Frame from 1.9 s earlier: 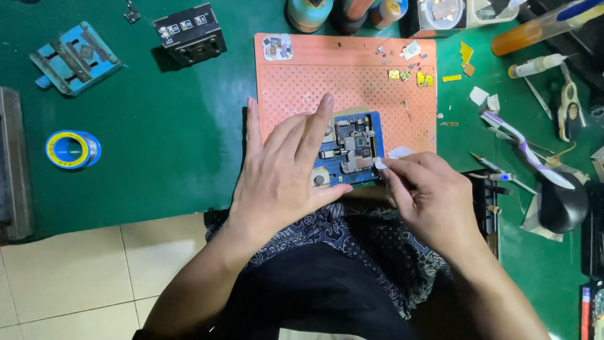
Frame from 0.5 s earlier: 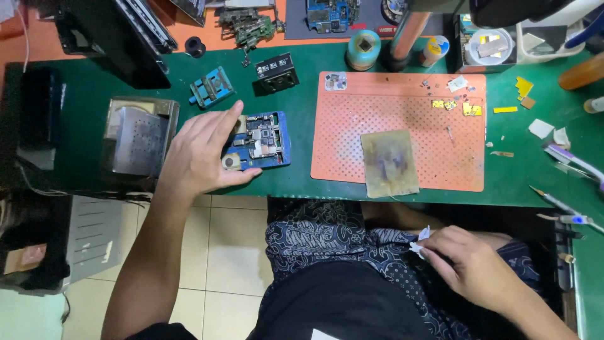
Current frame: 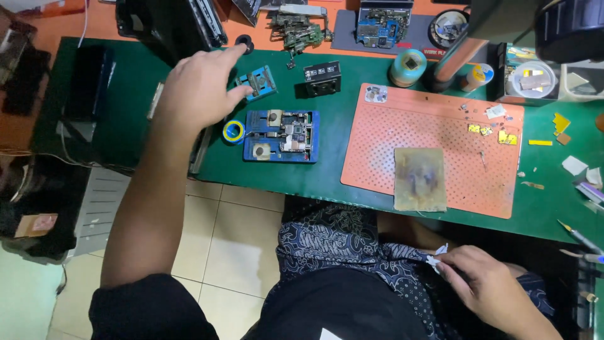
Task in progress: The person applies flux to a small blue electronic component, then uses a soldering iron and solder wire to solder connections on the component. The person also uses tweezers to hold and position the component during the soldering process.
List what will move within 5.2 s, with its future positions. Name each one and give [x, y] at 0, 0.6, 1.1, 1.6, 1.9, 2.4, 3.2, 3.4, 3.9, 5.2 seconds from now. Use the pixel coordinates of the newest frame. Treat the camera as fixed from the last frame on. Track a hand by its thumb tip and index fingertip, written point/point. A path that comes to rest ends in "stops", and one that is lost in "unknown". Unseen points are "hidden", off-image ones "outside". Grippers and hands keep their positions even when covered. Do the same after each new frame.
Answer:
large blue circuit board holder with phone board: [280, 136] [280, 136] [280, 136] [280, 136] [280, 136] [280, 136] [285, 114] [282, 105] [277, 104] [277, 104]
small teal chip vise: [256, 83] [249, 79] [426, 193] [415, 188] [412, 171] [410, 174] stops
crumpled white tissue: [437, 258] [441, 264] [438, 270] [438, 276] [439, 273] [439, 272] [434, 272] [436, 270] [430, 274] [272, 150]
left hand: [250, 90]/[243, 43] [255, 100]/[245, 56] [415, 171]/[448, 177] [429, 195]/[450, 166] [416, 179]/[423, 140] [418, 194]/[412, 148] [289, 150]/[286, 88] [286, 141]/[287, 65] [225, 139]/[223, 124] [411, 193]/[452, 151]
right hand: [439, 269]/[436, 261] [446, 265]/[448, 265] [445, 271]/[450, 273] [452, 274]/[447, 272] [452, 272]/[446, 269] [444, 273]/[452, 276] [437, 277]/[445, 278] [438, 275]/[444, 276] [436, 278]/[430, 271] outside

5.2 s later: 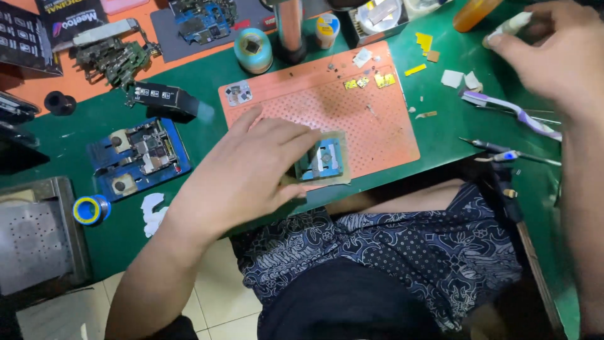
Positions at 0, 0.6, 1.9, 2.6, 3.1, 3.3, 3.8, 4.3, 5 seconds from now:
small teal chip vise: [319, 159] [333, 171] [323, 157] [341, 155] [343, 153] [343, 153] [343, 152] [342, 153] [315, 153]
small needle-tip flux bottle: [507, 29] [359, 160] [394, 137] [363, 167] [359, 165] [358, 165] [360, 162] [369, 165] [536, 36]
left hand: [310, 198]/[326, 135] [285, 156]/[290, 146] [314, 163]/[307, 119] [316, 169]/[290, 138] [311, 168]/[293, 136] [312, 170]/[293, 137] [311, 169]/[293, 138] [311, 169]/[298, 136] [318, 180]/[304, 124]
right hand: [489, 37]/[522, 15] [358, 171]/[361, 145] [386, 148]/[393, 121] [355, 178]/[354, 152] [351, 172]/[351, 153] [348, 168]/[348, 152] [348, 167]/[350, 150] [354, 168]/[353, 149] [528, 38]/[545, 14]

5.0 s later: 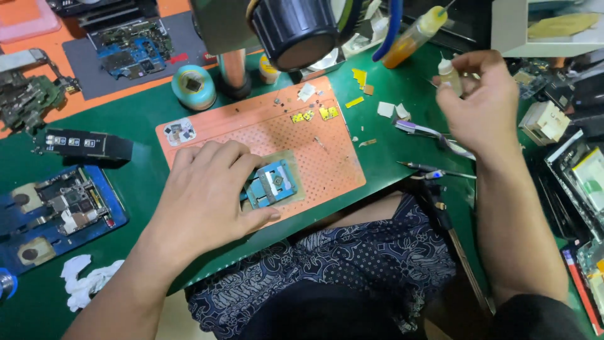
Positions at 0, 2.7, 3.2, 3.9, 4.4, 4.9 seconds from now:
small needle-tip flux bottle: [450, 78] [431, 81] stops
silver craft knife: [436, 170] [436, 170] [440, 167] [451, 131] [441, 145] [441, 145]
right hand: [446, 82]/[456, 64] [471, 162]/[463, 166] [468, 154]/[455, 160] [456, 137]/[458, 130] [320, 200]/[298, 197] [316, 188]/[312, 185]

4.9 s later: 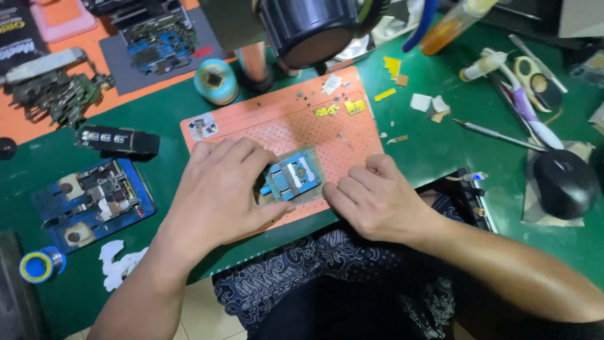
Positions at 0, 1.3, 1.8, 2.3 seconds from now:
crumpled white tissue: [119, 265] [119, 265] [84, 269] [87, 263]
left hand: [291, 211]/[273, 167] [132, 264]/[121, 253] [106, 279]/[96, 306] [39, 289]/[26, 281]
right hand: [335, 188]/[332, 184] [405, 285]/[421, 269] [401, 294]/[409, 274] [399, 306]/[410, 283]

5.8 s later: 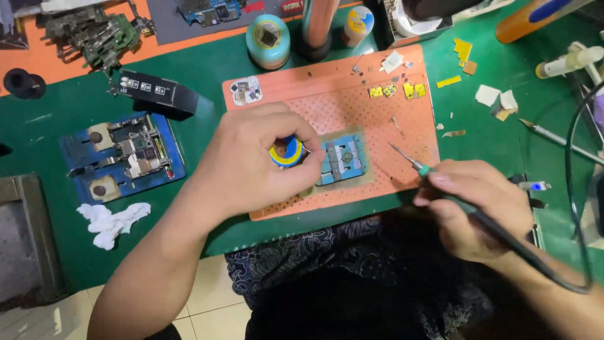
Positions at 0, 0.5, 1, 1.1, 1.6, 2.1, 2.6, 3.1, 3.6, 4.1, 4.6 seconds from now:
blue and yellow solder wire spool: [287, 151] [288, 158] [289, 173] stops
soldering iron with green grip: [458, 196] [388, 168] [423, 197] [422, 197] [418, 199] [412, 199] stops
left hand: [315, 154]/[312, 159] [318, 156]/[310, 156] [311, 170]/[307, 172] [310, 170]/[305, 172] [307, 172]/[300, 172] [305, 175]/[299, 174] [303, 176]/[299, 176] [303, 178]/[299, 177] [304, 177]/[298, 177] [306, 175]/[300, 176] [304, 172]/[298, 174]
right hand: [447, 204]/[441, 176] [371, 179]/[371, 177] [409, 208]/[402, 181] [405, 204]/[400, 181] [404, 209]/[398, 193] [391, 200]/[395, 187] [388, 200]/[390, 186] stops

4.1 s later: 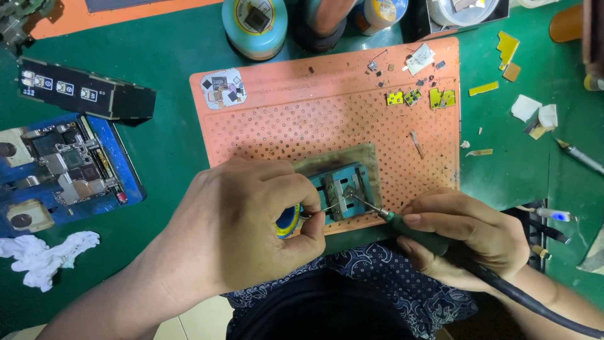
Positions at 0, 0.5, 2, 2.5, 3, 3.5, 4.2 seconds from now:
right hand: [403, 243]/[410, 221] [402, 243]/[408, 224] [399, 245]/[397, 227] [401, 245]/[398, 227] [405, 247]/[405, 224] stops

